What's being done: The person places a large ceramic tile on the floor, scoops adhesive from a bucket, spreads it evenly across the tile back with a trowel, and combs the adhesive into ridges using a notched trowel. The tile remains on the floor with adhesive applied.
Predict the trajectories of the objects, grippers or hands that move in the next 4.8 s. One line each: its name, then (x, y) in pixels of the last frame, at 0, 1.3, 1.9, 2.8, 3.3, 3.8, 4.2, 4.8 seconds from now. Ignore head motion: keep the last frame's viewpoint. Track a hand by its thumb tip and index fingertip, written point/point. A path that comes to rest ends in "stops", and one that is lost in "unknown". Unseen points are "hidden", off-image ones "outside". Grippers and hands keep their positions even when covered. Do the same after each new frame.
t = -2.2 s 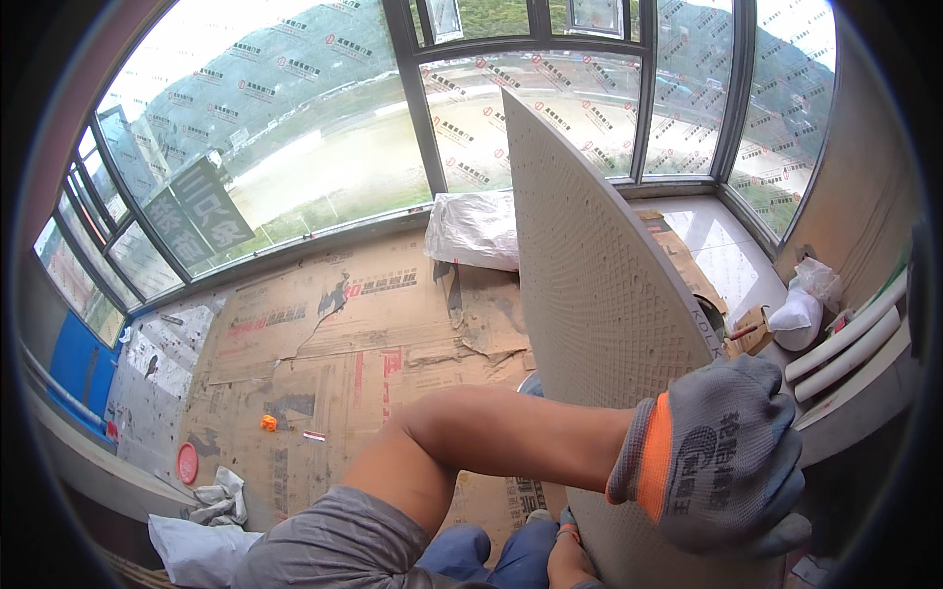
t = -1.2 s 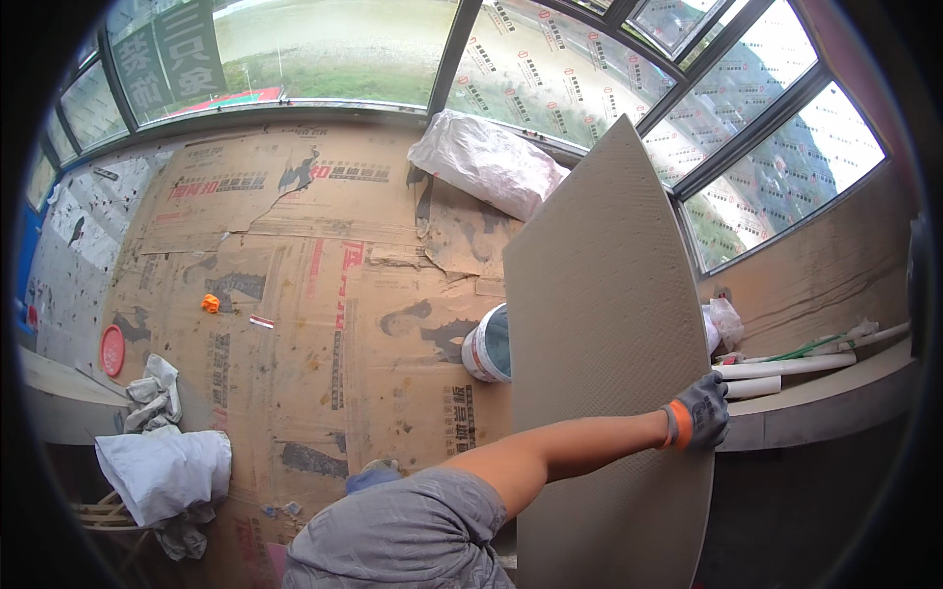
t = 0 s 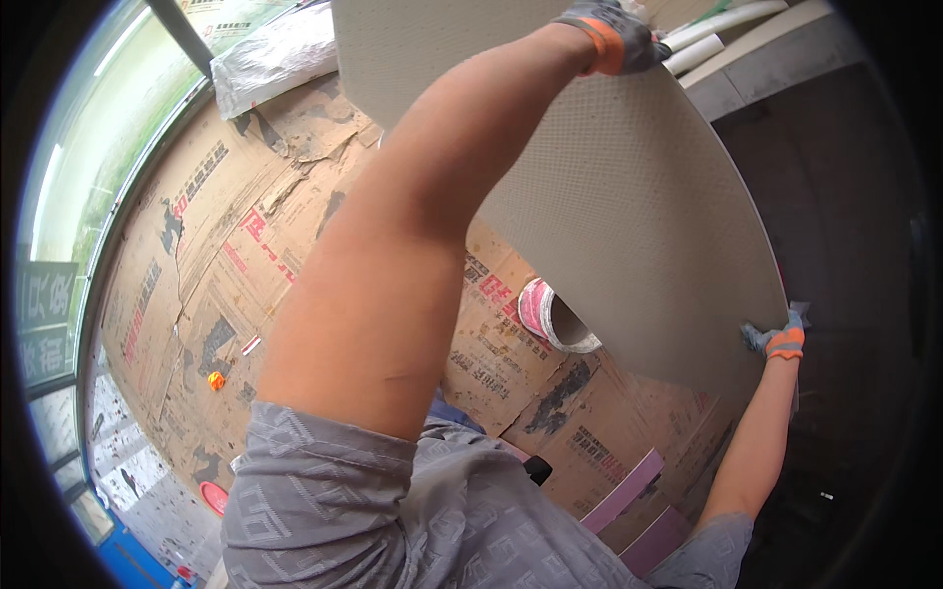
large ceramic tile: (604, 206) (660, 233) (510, 353) (456, 349) (395, 310) (386, 298) (368, 298) (441, 256)
left hand: (670, 52)/(648, 42) (591, 2)/(553, 5) (317, 224)/(332, 224) (290, 339)/(310, 341) (293, 346)/(303, 351) (305, 345)/(316, 355) (303, 343)/(315, 348) (363, 213)/(369, 247)
right hand: (787, 308)/(771, 297) (785, 301)/(768, 291) (613, 477)/(612, 465) (475, 486)/(469, 473) (457, 454)/(454, 448) (477, 428)/(474, 423) (508, 441)/(506, 434) (650, 468)/(651, 459)

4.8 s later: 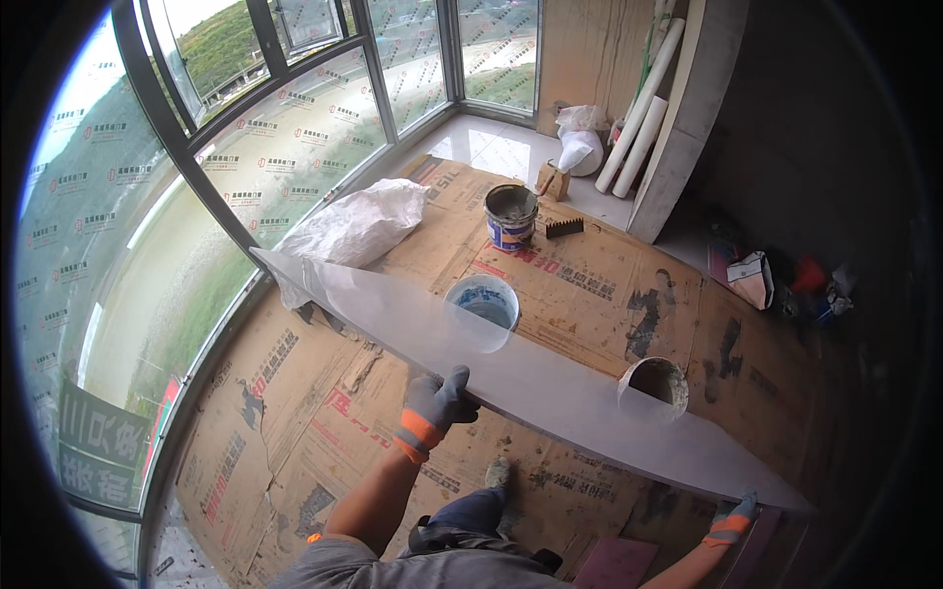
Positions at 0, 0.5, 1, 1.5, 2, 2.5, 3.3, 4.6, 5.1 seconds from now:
large ceramic tile: (523, 386) (579, 319) (615, 306) (483, 232) (590, 289) (589, 325) (588, 354) (613, 402) (589, 369)
left hand: (462, 366)/(470, 390) (538, 254)/(501, 253) (604, 259)/(593, 218) (611, 223)/(602, 206) (615, 207)/(604, 197) (608, 245)/(589, 251) (581, 281)/(566, 281) (579, 371)/(579, 345) (658, 545)/(658, 540)
right hand: (754, 487)/(754, 481) (790, 392)/(794, 397) (723, 382)/(716, 378) (609, 276)/(597, 277) (614, 309)/(601, 309) (589, 396)/(575, 393) (562, 459)/(552, 448) (560, 480)/(549, 482) outside

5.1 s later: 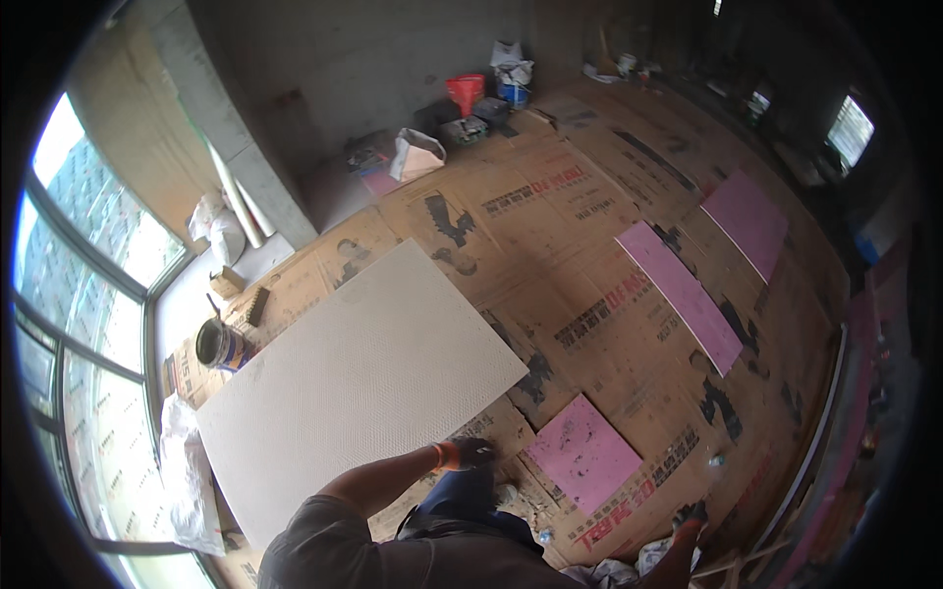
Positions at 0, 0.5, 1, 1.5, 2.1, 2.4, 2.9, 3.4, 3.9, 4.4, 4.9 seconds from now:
left hand: (489, 462)/(494, 452) (452, 437)/(442, 442) (511, 231)/(509, 241) (446, 273)/(451, 285) (363, 222)/(370, 231) (355, 234)/(365, 238) (424, 251)/(450, 235) (420, 271)/(432, 270) (391, 239)/(403, 233) (332, 270)/(340, 265) (310, 271)/(320, 271)
right hand: (702, 498)/(694, 507) (681, 411)/(675, 420) (629, 231)/(630, 241) (524, 133)/(530, 141) (389, 139)/(392, 136) (331, 178)/(335, 180) (354, 229)/(360, 230) (366, 234)/(370, 234) (299, 233)/(304, 232) (208, 300)/(201, 304) (219, 287)/(218, 286)

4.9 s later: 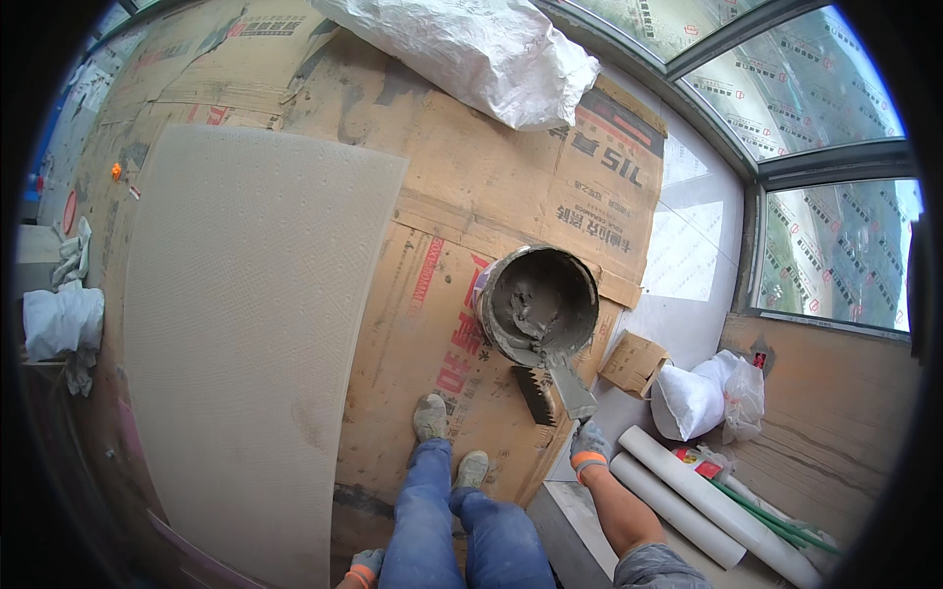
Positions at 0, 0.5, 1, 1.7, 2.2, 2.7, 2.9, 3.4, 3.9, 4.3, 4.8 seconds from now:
blue adhesive bucket: (536, 305) (536, 305) (551, 307) (523, 311) (399, 484) (250, 529) (246, 527) (210, 531) (184, 448) (161, 376) (165, 300)
flat trowel with wooden handle: (573, 398) (560, 370) (574, 312) (526, 292) hidden hidden hidden outside (118, 545) hidden hidden
left hand: (385, 556)/(380, 553) (457, 330)/(455, 331) (491, 336)/(510, 338) (397, 533)/(400, 526) (315, 467)/(327, 453) (297, 563)/(284, 549) (331, 570)/(319, 555) (294, 575)/(280, 562) (276, 502)/(266, 487) (248, 462)/(227, 440) (244, 426)/(234, 388)
right hand: (578, 433)/(585, 429) (567, 396)/(565, 409) (573, 374)/(573, 373) (538, 370)/(547, 358) unknown

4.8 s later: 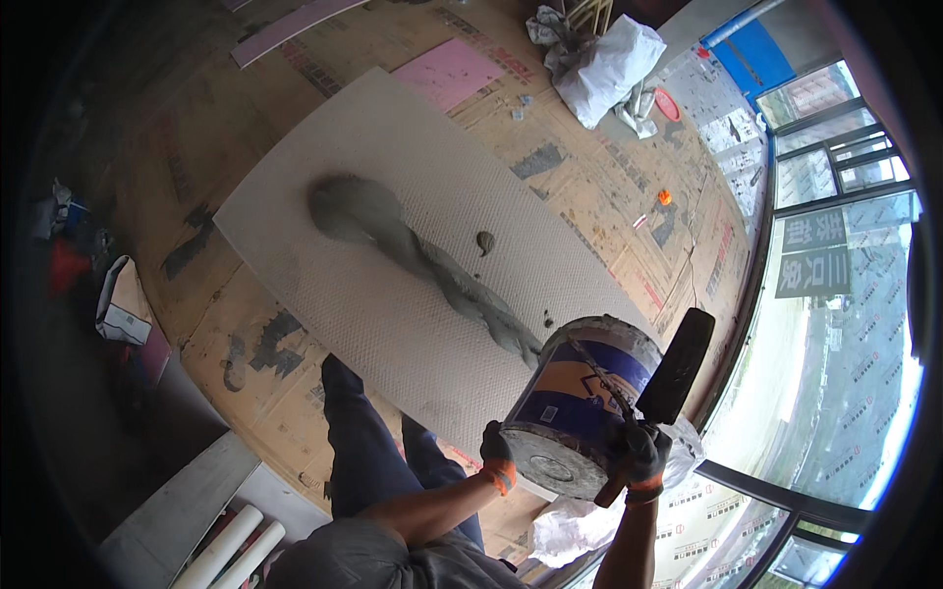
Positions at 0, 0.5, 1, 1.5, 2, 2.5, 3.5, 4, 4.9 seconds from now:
blue adhesive bucket: (581, 406) (611, 428) (513, 488) (479, 530) (488, 564) (484, 537) (458, 508) stops
flat trowel with wooden handle: (669, 383) (704, 424) (718, 534) (648, 554) outside (481, 542) (443, 510) (439, 520) (532, 387)
left hand: (487, 406)/(509, 406) (522, 424)/(536, 424) (453, 427)/(463, 433) (428, 466)/(443, 469) (440, 467)/(436, 461) (378, 448)/(370, 442) (363, 447)/(356, 445) (383, 461)/(377, 457) (301, 364)/(298, 363)
right hand: (637, 412)/(627, 424) (660, 455)/(646, 460) (664, 581)/(639, 578) outside outside (452, 543)/(447, 544) (443, 517)/(442, 513) (426, 519)/(425, 514) (503, 406)/(496, 405)

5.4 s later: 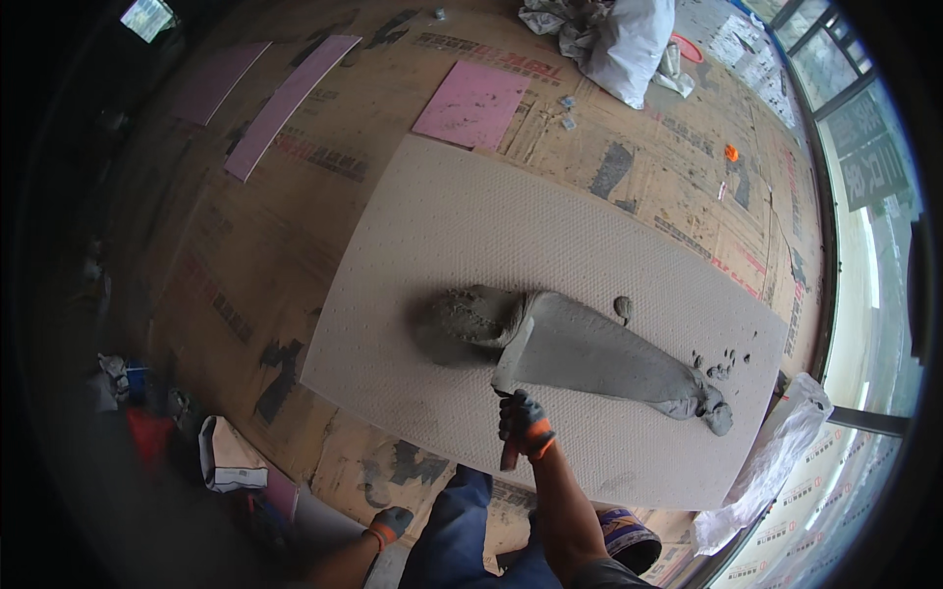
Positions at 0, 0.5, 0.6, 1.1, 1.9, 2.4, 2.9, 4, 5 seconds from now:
flat trowel with wooden handle: (513, 362) (455, 338) (486, 335) (507, 371) (688, 416) (725, 414) (606, 375) (766, 364) (792, 349)
left hand: (410, 513)/(407, 512) (403, 505)/(405, 507) (400, 507)/(404, 509) (408, 500)/(407, 503) (497, 496)/(489, 498) (531, 511)/(523, 511) (528, 515)/(519, 516) (579, 508)/(576, 512) (594, 500)/(589, 506)
right hand: (512, 395)/(506, 403) (454, 365)/(465, 369) (492, 360)/(498, 361) (510, 406)/(515, 410) (690, 446)/(690, 447) (716, 428)/(707, 430) (617, 401)/(611, 402) (771, 385)/(765, 393) (799, 363)/(794, 374)

